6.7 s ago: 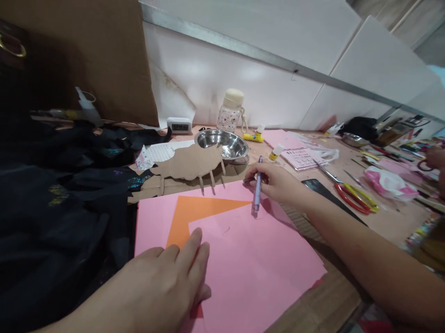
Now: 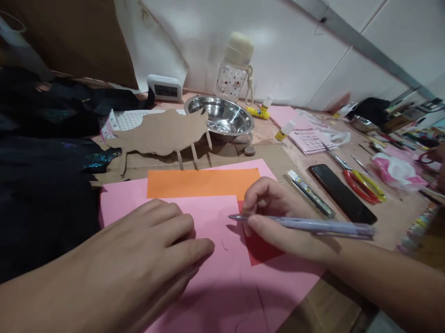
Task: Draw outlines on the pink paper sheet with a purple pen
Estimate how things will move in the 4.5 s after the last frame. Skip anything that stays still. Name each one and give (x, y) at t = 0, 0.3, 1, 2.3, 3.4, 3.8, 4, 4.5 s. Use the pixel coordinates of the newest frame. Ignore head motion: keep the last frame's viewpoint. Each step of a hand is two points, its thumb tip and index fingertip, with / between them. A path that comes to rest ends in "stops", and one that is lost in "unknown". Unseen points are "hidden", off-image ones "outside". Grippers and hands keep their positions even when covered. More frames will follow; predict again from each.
purple pen: (306, 225) (295, 228) (290, 224) (290, 223) (291, 221) (292, 220) (291, 221) (293, 212)
left hand: (185, 247)/(207, 262) (182, 246)/(208, 259) (186, 247)/(210, 259) (185, 248)/(209, 261) (183, 249)/(210, 257) (184, 249)/(211, 257) (186, 248)/(210, 257) (194, 258)/(204, 206)
right hand: (236, 221)/(250, 213) (226, 235)/(251, 231) (229, 233)/(247, 230) (225, 229)/(245, 228) (226, 218)/(246, 224) (227, 214)/(246, 220) (227, 216)/(247, 221) (233, 202)/(252, 212)

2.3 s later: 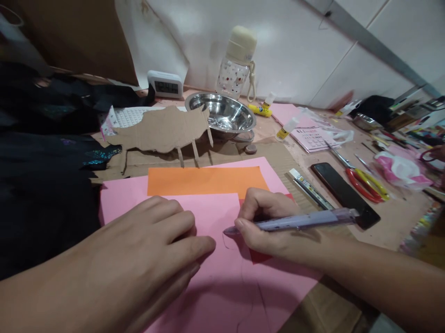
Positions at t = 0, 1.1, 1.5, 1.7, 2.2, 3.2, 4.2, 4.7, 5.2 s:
purple pen: (293, 222) (295, 219) (295, 219) (294, 220) (297, 210) (352, 173) (342, 176) (327, 176) (277, 171)
pink paper sheet with drawn outlines: (203, 287) (203, 287) (203, 287) (203, 287) (196, 292) (240, 189) (253, 212) (240, 230) hidden
left hand: (186, 246)/(210, 260) (185, 247)/(211, 255) (185, 247)/(212, 255) (187, 246)/(211, 256) (195, 257)/(206, 204) (142, 137)/(141, 154) (181, 160)/(161, 162) (177, 173)/(170, 156) unknown
right hand: (226, 227)/(247, 227) (228, 216)/(248, 223) (229, 212)/(248, 218) (229, 214)/(249, 219) (235, 200)/(254, 210) (302, 152)/(320, 151) (301, 144)/(314, 148) (283, 160)/(296, 157) (267, 151)/(263, 148)

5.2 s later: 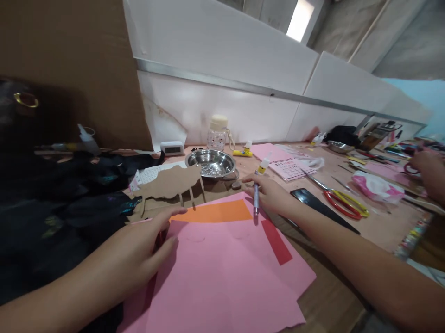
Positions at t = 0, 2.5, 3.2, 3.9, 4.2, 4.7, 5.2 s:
purple pen: (256, 201) (211, 262) (221, 259) (246, 200) (273, 241) (253, 289) (267, 265)
pink paper sheet with drawn outlines: hidden (206, 309) (206, 309) (206, 309) (206, 309) (206, 300) (206, 284)
small gray eraser: (236, 185) hidden (197, 242) (237, 194) (241, 185) stops
right hand: (245, 186)/(243, 184) (198, 252)/(201, 271) (200, 246)/(195, 252) (234, 196)/(234, 195) (241, 227)/(249, 225) (236, 317)/(236, 285) (234, 244)/(248, 239)

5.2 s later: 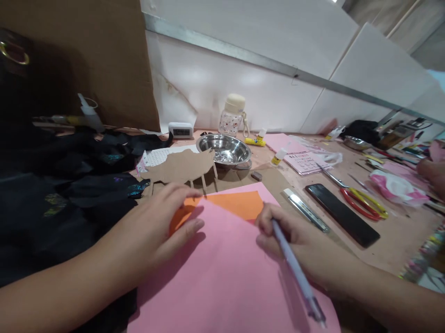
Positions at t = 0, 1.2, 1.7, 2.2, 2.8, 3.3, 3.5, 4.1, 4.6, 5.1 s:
purple pen: (295, 266) (288, 261) hidden hidden (259, 210) stops
pink paper sheet with drawn outlines: (229, 282) (203, 290) (198, 291) stops
left hand: (199, 216)/(195, 205) (203, 242)/(204, 208) (198, 238)/(204, 216) (201, 237)/(201, 219) (207, 243)/(213, 244) stops
right hand: (254, 239)/(271, 235) (269, 259)/(273, 249) unknown

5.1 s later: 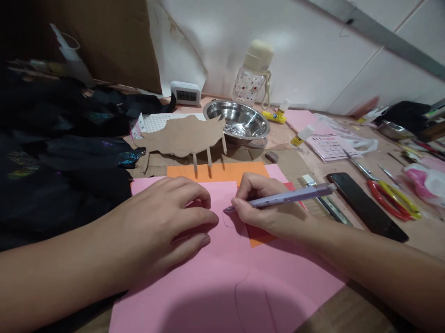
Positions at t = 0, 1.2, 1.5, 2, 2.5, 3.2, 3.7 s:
purple pen: (280, 199) (279, 197) (280, 196) (279, 197) (287, 180) (391, 182) (387, 187)
pink paper sheet with drawn outlines: (195, 277) (195, 277) (195, 277) (195, 277) (195, 277) (237, 212) (258, 196)
left hand: (207, 224)/(216, 228) (208, 225)/(217, 229) (208, 224)/(217, 228) (207, 225)/(216, 229) (205, 233)/(205, 183) (197, 173)/(191, 177) (197, 171)/(194, 178)
right hand: (225, 203)/(243, 207) (226, 200)/(243, 204) (227, 196)/(245, 202) (226, 198)/(244, 203) (238, 171)/(252, 184) (320, 152)/(298, 171) (320, 149)/(348, 151)

